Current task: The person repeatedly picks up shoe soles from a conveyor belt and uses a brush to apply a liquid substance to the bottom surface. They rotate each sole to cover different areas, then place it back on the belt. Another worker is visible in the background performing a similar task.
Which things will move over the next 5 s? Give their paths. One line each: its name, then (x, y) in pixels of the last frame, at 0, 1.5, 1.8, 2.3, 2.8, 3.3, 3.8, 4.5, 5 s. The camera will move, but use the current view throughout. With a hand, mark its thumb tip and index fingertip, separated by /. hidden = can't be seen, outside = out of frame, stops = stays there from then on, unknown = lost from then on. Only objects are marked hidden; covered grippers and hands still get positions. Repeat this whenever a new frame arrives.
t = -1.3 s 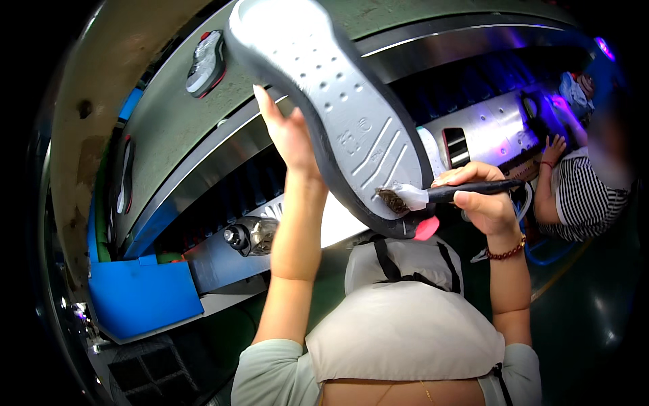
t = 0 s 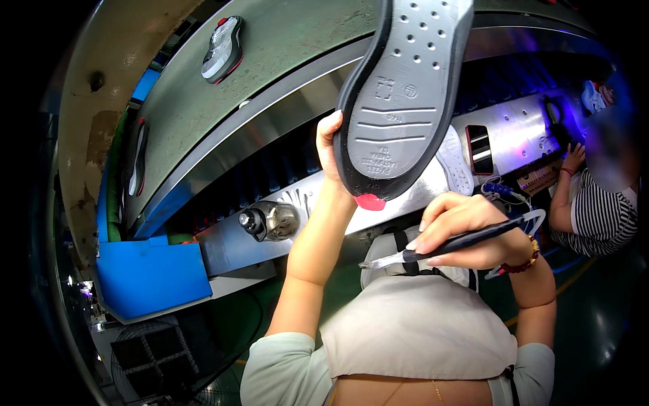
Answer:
grey shoe sole with black rim and red tip: (401, 91) (413, 156) (433, 177) (428, 169) (435, 176) (420, 161) (386, 124) (378, 123) (395, 112)
black-handled glue brush with feed tube: (441, 247) (483, 191) (480, 141) (444, 161) (478, 131) (467, 209) (469, 219) (482, 233) (475, 204)
left hand: (336, 115)/(367, 101) (374, 137)/(431, 140) (388, 140)/(444, 143) (392, 145)/(426, 145) (383, 146)/(435, 143) (359, 134)/(408, 118) (323, 122)/(393, 75) (308, 109)/(369, 63) (330, 120)/(373, 91)
right hand: (438, 249)/(431, 236) (481, 203)/(478, 185) (479, 144)/(478, 135) (437, 158)/(441, 149) (467, 139)/(467, 127) (464, 210)/(461, 195) (463, 228)/(460, 213) (476, 235)/(473, 222) (479, 210)/(475, 196)

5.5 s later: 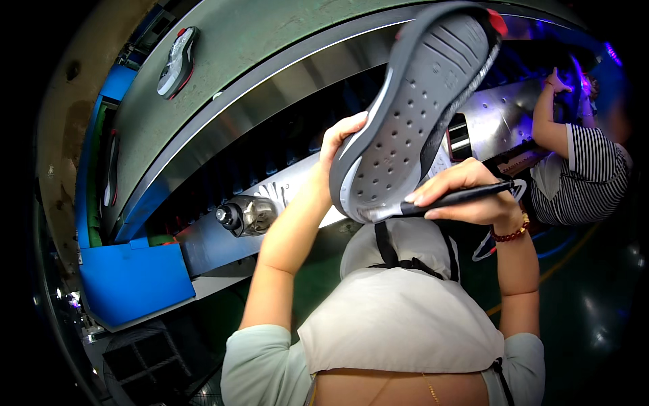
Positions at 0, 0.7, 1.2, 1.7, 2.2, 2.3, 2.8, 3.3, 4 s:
grey shoe sole with black rim and red tip: (414, 114) (403, 176) (393, 173) (386, 166) (381, 160) (386, 158) (376, 168) (374, 162) (393, 152)
black-handled glue brush with feed tube: (436, 202) (465, 198) (475, 184) (487, 164) (490, 164) (456, 167) (480, 186) (492, 159) (442, 143)
left hand: (356, 117)/(387, 116) (392, 139)/(406, 160) (349, 143)/(368, 154) (329, 147)/(348, 157) (333, 143)/(349, 152) (337, 141)/(353, 151) (321, 147)/(339, 155) (305, 146)/(326, 152) (357, 143)/(379, 143)
right hand: (435, 216)/(426, 203) (458, 212)/(445, 205) (474, 195)/(466, 188) (484, 178)/(476, 168) (484, 180)/(475, 167) (461, 182)/(450, 168) (473, 194)/(466, 188) (488, 167)/(480, 157) (439, 143)/(436, 134)

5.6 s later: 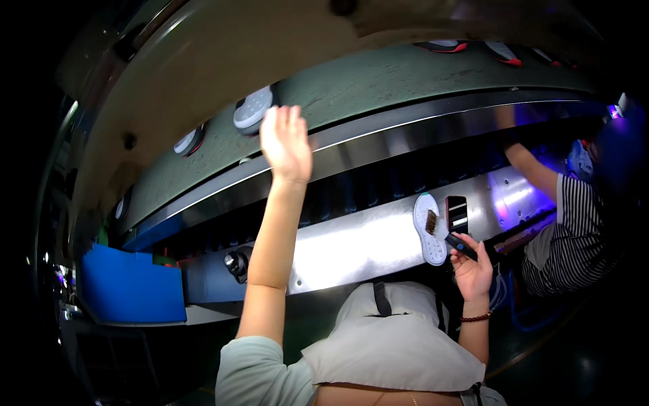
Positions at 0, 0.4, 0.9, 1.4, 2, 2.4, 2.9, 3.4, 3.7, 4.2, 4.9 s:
grey shoe sole with black rim and red tip: (442, 46) (442, 46) (402, 49) (339, 116) (309, 166) (362, 214) (400, 237) (364, 221) (398, 236) (375, 219) (362, 198)
black-handled glue brush with feed tube: (452, 240) (465, 261) (461, 247) (450, 231) (464, 230) (460, 206) (415, 186) (418, 280) (417, 206) (418, 255) (439, 243)
left hand: (267, 111)/(277, 105) (454, 61)/(443, 34) (389, 66)/(378, 60) (295, 161)/(302, 147) (285, 243)/(304, 209) (322, 209)/(359, 186) (346, 211)/(394, 201) (313, 207)/(354, 189) (338, 207)/(385, 193) (317, 197)/(373, 177) (291, 185)/(343, 146)
right hand: (483, 242)/(462, 235) (463, 268)/(466, 257) (457, 250)/(458, 240) (446, 235)/(445, 227) (467, 233)/(467, 224) (467, 210)/(461, 195) (409, 189)/(406, 180) (410, 281)/(406, 274) (407, 214)/(404, 202) (412, 257)/(407, 244) (431, 263)/(427, 251)

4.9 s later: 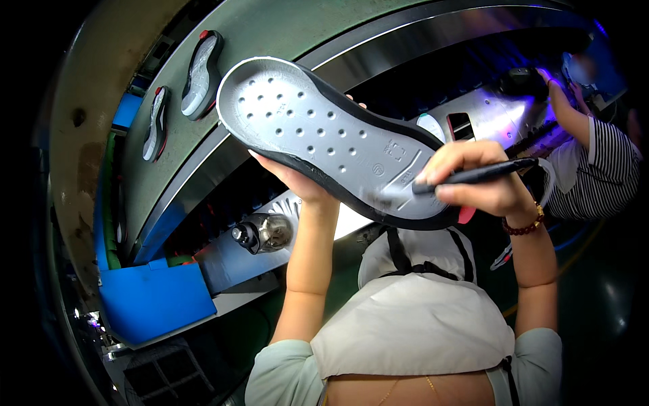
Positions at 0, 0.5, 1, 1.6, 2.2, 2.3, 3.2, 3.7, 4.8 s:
grey shoe sole with black rim and red tip: (340, 144) (336, 141) (348, 121) (357, 94) (368, 96) (367, 96) (383, 84) (423, 93) (405, 158)
black-handled glue brush with feed tube: (446, 182) (462, 214) (473, 177) (441, 175) (444, 172) (446, 169) (442, 168) (452, 168) (498, 184)
left hand: (251, 149)/(303, 89) (247, 142)/(292, 95) (249, 107)/(304, 68) (310, 149)/(343, 119) (349, 177)/(384, 126) (354, 181)/(386, 128) (305, 139)/(346, 104) (331, 111)/(369, 95) (324, 148)/(355, 142)
right hand: (440, 209)/(432, 194) (459, 228)/(451, 216) (478, 185)/(469, 172) (443, 187)/(440, 172) (447, 175)/(443, 162) (449, 172)/(445, 160) (444, 180)/(437, 166) (456, 193)/(453, 179) (497, 199)/(489, 186)

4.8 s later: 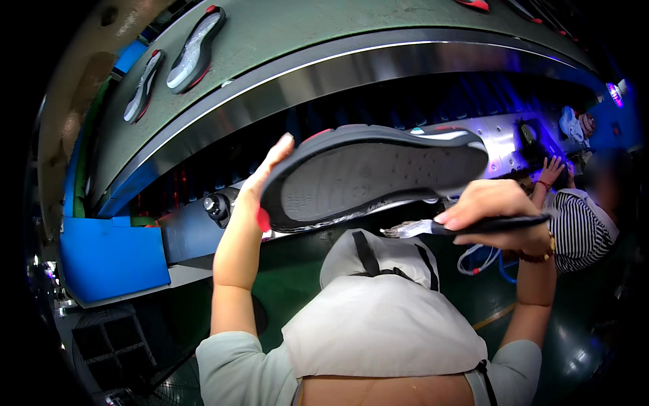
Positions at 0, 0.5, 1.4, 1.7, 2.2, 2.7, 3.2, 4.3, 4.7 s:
grey shoe sole with black rim and red tip: (373, 175) (387, 170) (393, 169) (386, 161) (369, 142) (350, 113) (337, 109) (424, 167) (410, 175)
black-handled glue brush with feed tube: (461, 225) (439, 140) (447, 123) (436, 156) (431, 198) (438, 191) (451, 218) (463, 207) (467, 188)
left hand: (292, 146)/(327, 147) (346, 135)/(399, 146) (346, 142)/(398, 148) (332, 137)/(388, 137) (314, 125)/(357, 109) (289, 108)/(361, 72) (273, 99)/(336, 58) (416, 141)/(422, 158) (397, 146)/(406, 164)
right hand: (457, 240)/(451, 225) (437, 142)/(436, 132) (436, 132)/(435, 121) (426, 166)/(422, 156) (425, 203)/(422, 187) (431, 210)/(429, 193) (446, 229)/(443, 215) (456, 222)/(447, 215) (465, 210)/(454, 201)

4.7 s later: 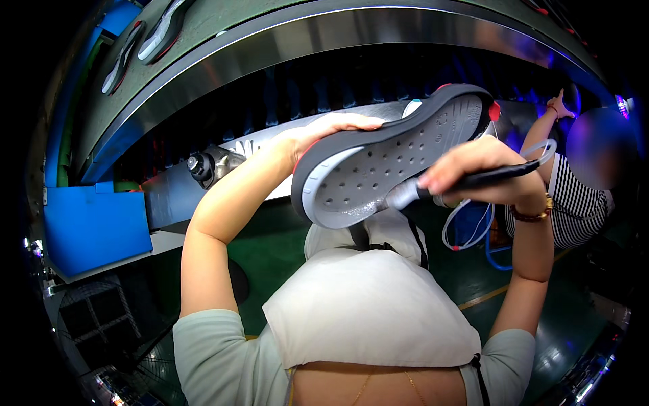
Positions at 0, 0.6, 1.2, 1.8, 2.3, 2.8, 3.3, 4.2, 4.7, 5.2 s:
grey shoe sole with black rim and red tip: (393, 157) (384, 162) (377, 158) (396, 136) (382, 133) (380, 137) (377, 131) (381, 134) outside outside
black-handled glue brush with feed tube: (456, 184) (469, 177) (487, 171) (421, 153) (422, 145) (422, 132) (454, 139) (428, 141) (472, 129) (472, 147)
left hand: (381, 125)/(391, 144) (340, 138)/(349, 145) (324, 134)/(334, 141) (361, 125)/(378, 132) (349, 126)/(367, 130) (351, 129)/(369, 136) (339, 126)/(360, 134) (346, 126)/(368, 136) outside outside
right hand: (450, 207)/(439, 197) (463, 198)/(458, 188) (481, 190)/(475, 178) (417, 138)/(411, 149) (420, 130)/(412, 138) (411, 131)/(419, 118) (472, 133)/(451, 131) (427, 136)/(425, 128) (498, 144)/(484, 129) (490, 160)/(480, 149)

